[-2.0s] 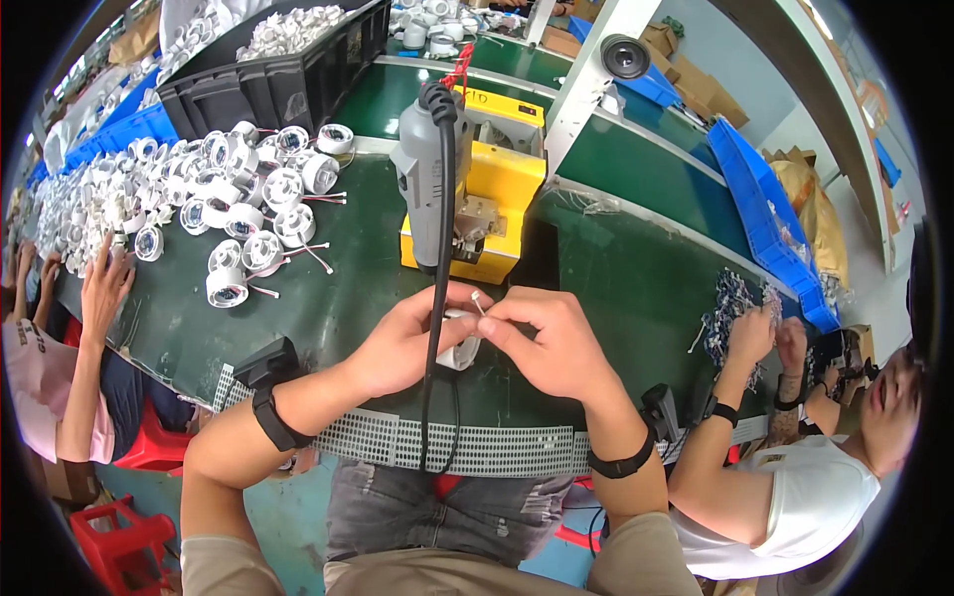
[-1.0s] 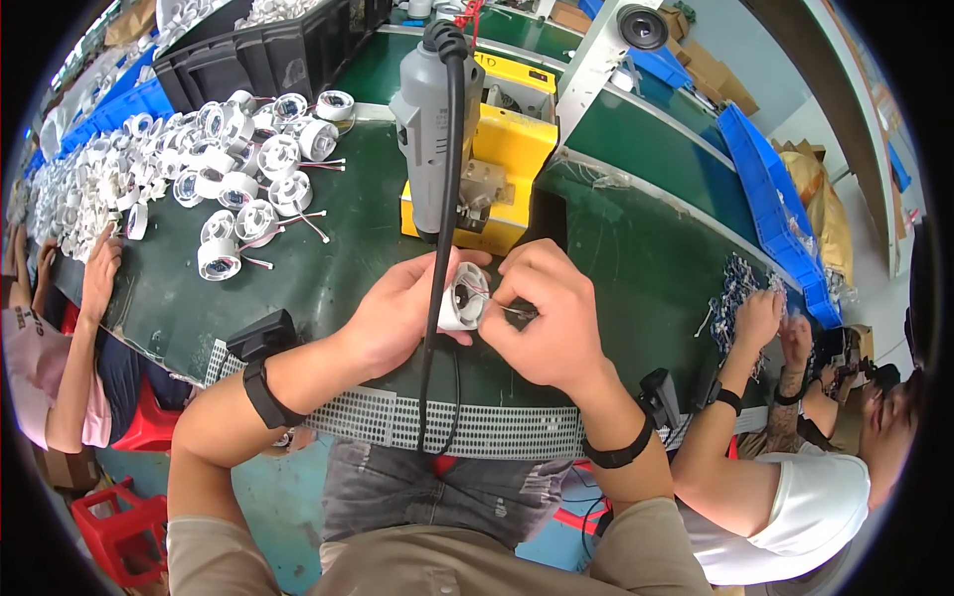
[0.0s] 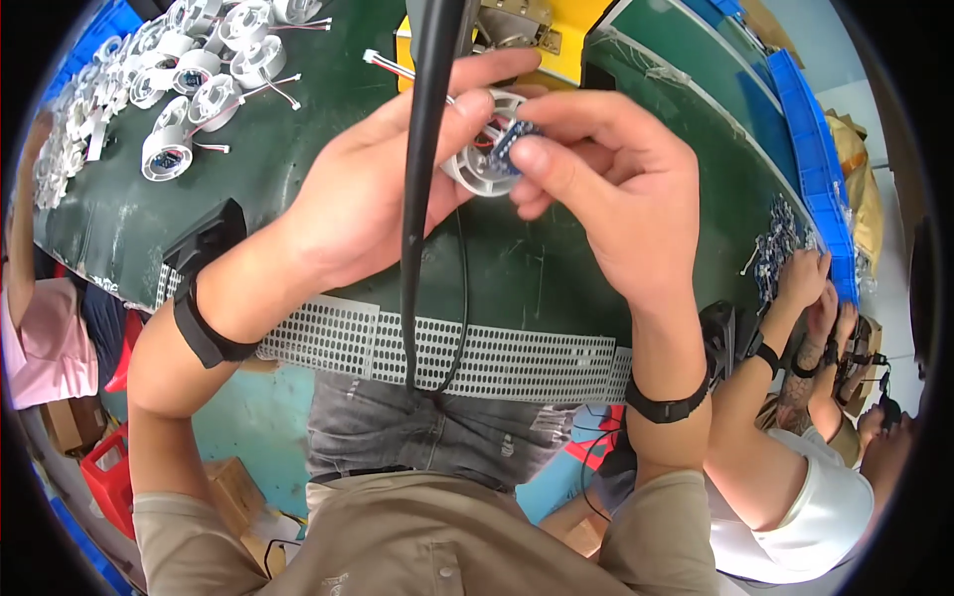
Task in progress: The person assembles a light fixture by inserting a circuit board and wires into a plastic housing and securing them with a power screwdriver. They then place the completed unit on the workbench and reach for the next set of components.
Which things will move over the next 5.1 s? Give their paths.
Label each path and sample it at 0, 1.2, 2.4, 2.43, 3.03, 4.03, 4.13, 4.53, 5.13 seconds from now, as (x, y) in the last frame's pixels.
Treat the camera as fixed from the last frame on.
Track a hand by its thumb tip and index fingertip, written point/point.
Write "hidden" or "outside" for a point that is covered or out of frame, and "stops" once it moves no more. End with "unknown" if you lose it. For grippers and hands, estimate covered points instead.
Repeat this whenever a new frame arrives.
white round light housing with wired circuit board: (489, 145) (487, 165) (479, 152) (479, 153) (482, 156) (482, 156) (484, 156) (446, 132) (318, 26)
gray corded power screwdriver: (437, 22) outside outside outside outside outside outside outside outside
left hand: (470, 75)/(534, 67) (494, 157)/(507, 131) (482, 135)/(498, 130) (481, 136)/(499, 131) (483, 137)/(505, 137) (481, 138)/(502, 134) (480, 138)/(500, 135) (441, 117)/(446, 97) (371, 62)/(366, 35)
right hand: (519, 148)/(519, 110) outside outside outside (668, 7)/outside (613, 6)/outside (598, 5)/outside (700, 46)/outside (644, 1)/outside

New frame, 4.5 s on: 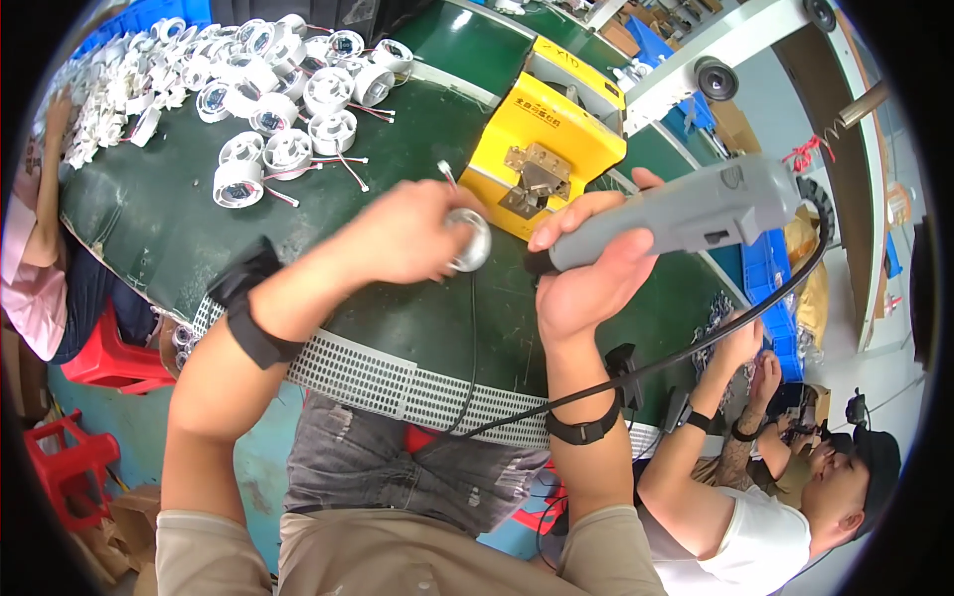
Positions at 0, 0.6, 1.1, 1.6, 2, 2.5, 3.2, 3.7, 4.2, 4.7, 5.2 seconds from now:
white round light housing with wired circuit board: (465, 240) (394, 135) stops
white round light housing with wired circuit board: hidden (673, 238) (655, 226) (500, 294) (467, 313) (475, 278) (469, 286) (492, 261) (502, 272) (501, 248) (515, 261)
gray corded power screwdriver: (674, 216) (603, 150) (568, 117) stops
left hand: (469, 231)/(470, 212) (433, 179)/(433, 155) (510, 282)/(510, 264) (529, 299)/(537, 275) (518, 269)/(504, 302) (508, 219)/(512, 264) (494, 205)/(515, 262) (487, 203)/(523, 246) (507, 220)/(534, 237) (498, 218)/(522, 209) (511, 249)/(542, 216)
right hand: (649, 238)/(629, 167) (628, 184)/(627, 156) (639, 226)/(657, 231) (515, 292)/(544, 243) (515, 295)/(512, 270) (528, 277)/(525, 269) (545, 256)/(535, 256) (525, 267)/(528, 273) (516, 266)/(528, 268) (557, 276)/(567, 263) (525, 277)/(536, 254)

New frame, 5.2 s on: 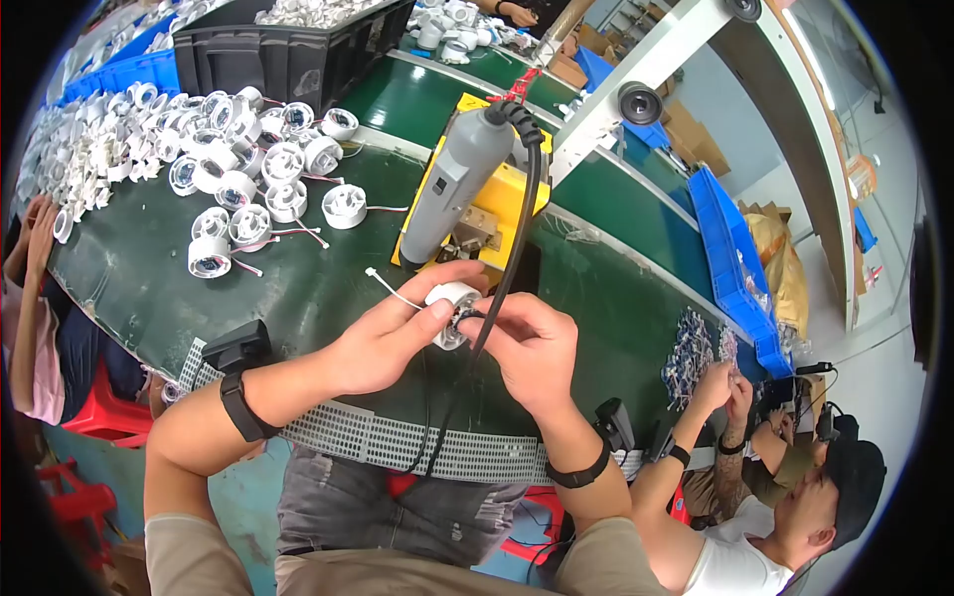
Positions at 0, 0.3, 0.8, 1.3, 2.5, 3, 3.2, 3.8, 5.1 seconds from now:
white round light housing with wired circuit board: (453, 314) (455, 314) (460, 313) (446, 320) (398, 316) (411, 321) (413, 320) (412, 321) (273, 105)
white round light housing with wired circuit board: hidden hidden hidden hidden (603, 296) (603, 296) (603, 296) (603, 296) (628, 251)
gray corded power screwdriver: (453, 183) (453, 183) (453, 183) (453, 183) (591, 176) (578, 200) (551, 235) (515, 237) (488, 191)
left hand: (447, 305)/(478, 269) (445, 304)/(472, 259) (462, 311)/(473, 271) (452, 314)/(473, 285) (406, 315)/(426, 310) (421, 318)/(438, 313) (419, 316)/(439, 311) (420, 317)/(439, 311) (424, 337)/(421, 334)
right hand: (468, 327)/(476, 305) (458, 328)/(477, 310) (466, 317)/(478, 286) (456, 314)/(463, 294) (547, 164)/(573, 146) (527, 193)/(544, 171) (504, 230)/(522, 191) (462, 248)/(479, 203) (618, 259)/(639, 260)

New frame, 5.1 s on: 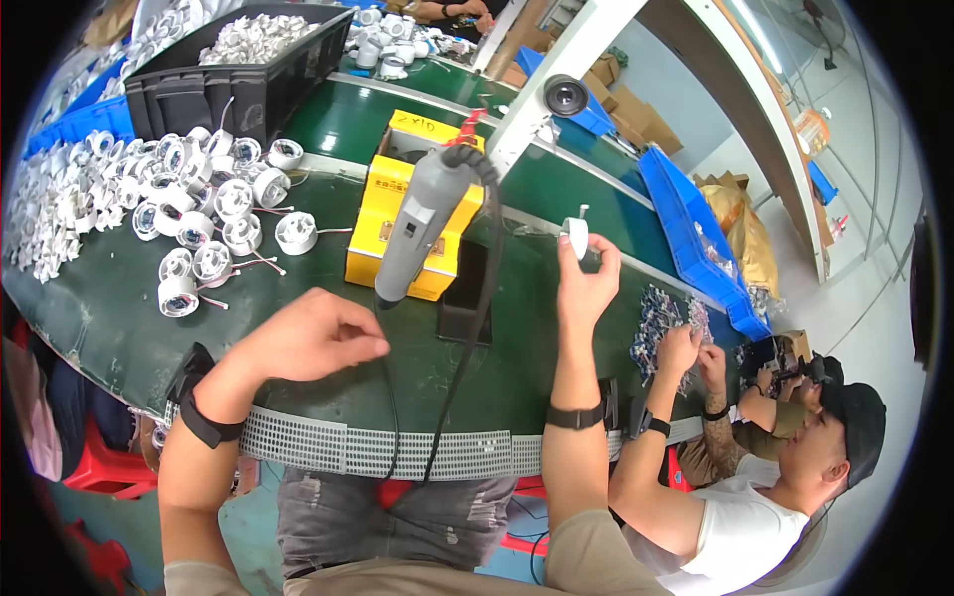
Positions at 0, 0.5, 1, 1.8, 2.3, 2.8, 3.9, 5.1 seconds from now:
white round light housing with wired circuit board: (575, 237) (402, 313) (395, 327) (378, 318) (382, 336) (366, 313) (393, 319) (369, 318)
gray corded power screwdriver: (419, 223) (419, 223) (419, 223) (419, 223) (419, 223) (419, 223) (419, 223) (533, 174)
left hand: (380, 348)/(378, 346) (399, 335)/(421, 295) (389, 330)/(416, 294) (370, 272)/(410, 287) (378, 281)/(416, 301) (336, 254)/(396, 264) (375, 304)/(422, 260) (368, 316)/(384, 308)
right hand: (564, 246)/(586, 244) (388, 345)/(421, 321) (434, 318)/(429, 306) (405, 332)/(415, 330) (408, 343)/(432, 308) (421, 322)/(444, 307) (402, 327)/(413, 299) (478, 166)/(501, 138)

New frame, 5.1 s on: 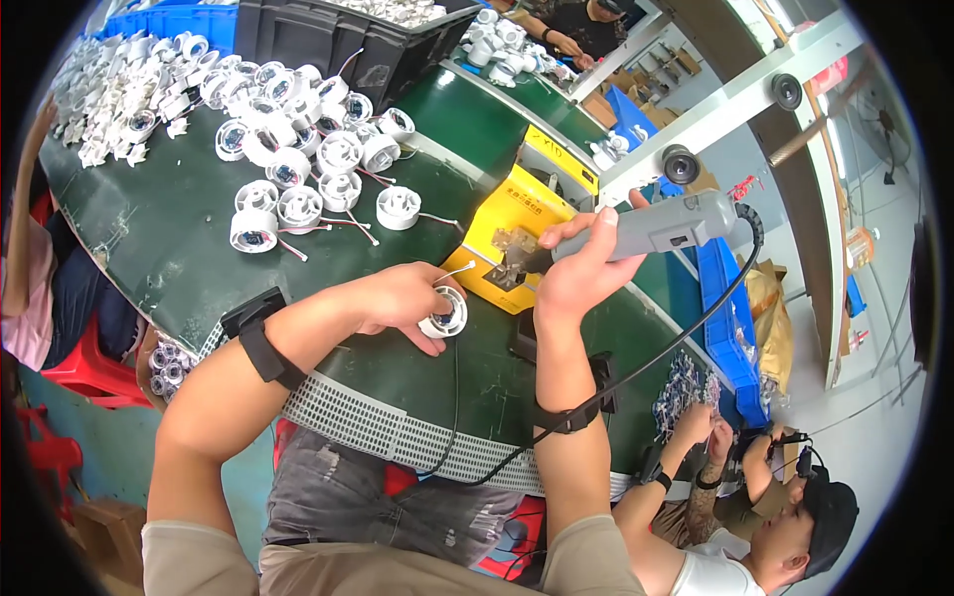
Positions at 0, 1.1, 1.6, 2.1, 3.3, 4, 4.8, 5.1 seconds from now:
white round light housing with wired circuit board: hidden hidden hidden (629, 326) (541, 342) (506, 331) (495, 351) (508, 328)
gray corded power screwdriver: (645, 231) (635, 248) (595, 276) (580, 274) (559, 232) stops
left hand: (450, 310)/(462, 306) (451, 313)/(462, 308) (452, 310)/(465, 307) (452, 309)/(464, 303) (499, 339)/(507, 326) (494, 356)/(509, 322) (506, 326)/(517, 327) (502, 312)/(521, 305)
right hand: (612, 211)/(631, 191) (600, 230)/(610, 210) (551, 265)/(562, 233) (528, 268)/(543, 235) (529, 340)/(565, 339) (531, 335)/(509, 343) (492, 349)/(498, 346) (528, 360)/(543, 348)

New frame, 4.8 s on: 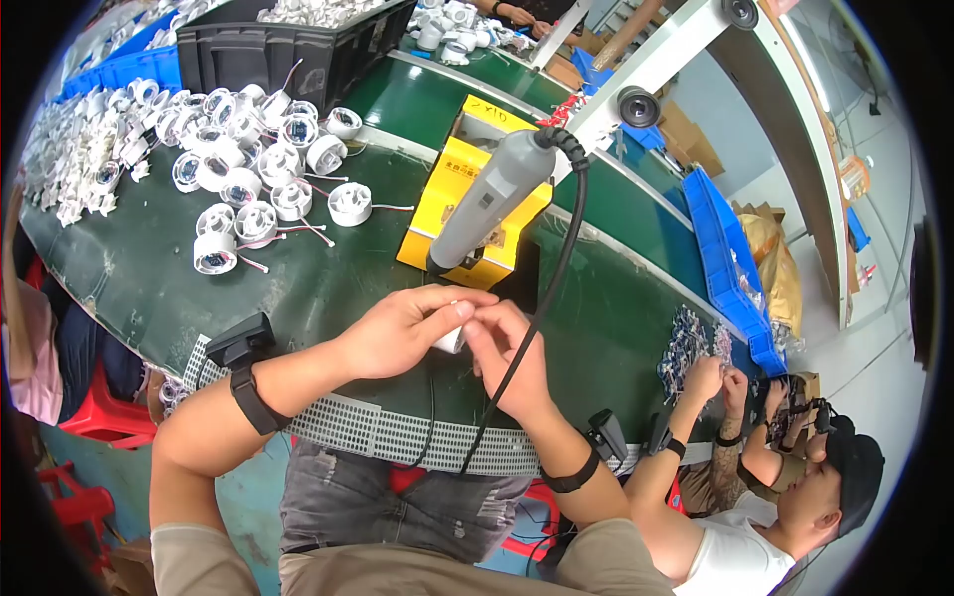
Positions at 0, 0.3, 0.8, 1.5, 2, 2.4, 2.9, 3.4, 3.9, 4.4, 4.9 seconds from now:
white round light housing with wired circuit board: (450, 334) (455, 308) (471, 329) (463, 325) (433, 308) (408, 306) (405, 302) (403, 304) (402, 306) (399, 309) hidden
gray corded power screwdriver: (490, 198) (490, 198) (490, 198) (490, 198) (574, 191) (595, 178) (583, 185) (519, 231) (507, 229) (505, 241) (478, 203)
left hand: (468, 306)/(486, 305) (457, 292)/(480, 281) (471, 325)/(497, 295) (469, 340)/(481, 293) (445, 305)/(460, 288) (422, 304)/(436, 294) (420, 299)/(430, 290) (422, 295)/(431, 290) (420, 296)/(431, 290) (416, 291)/(421, 292) (342, 227)/(344, 162)
right hand: (462, 332)/(469, 327) (500, 338)/(513, 323) (485, 342)/(488, 323) (490, 315)/(496, 301) (517, 207)/(568, 166) (562, 177)/(575, 145) (544, 187)/(555, 158) (502, 246)/(504, 194) (488, 248)/(491, 199) (478, 277)/(478, 207) (424, 261)/(458, 210)

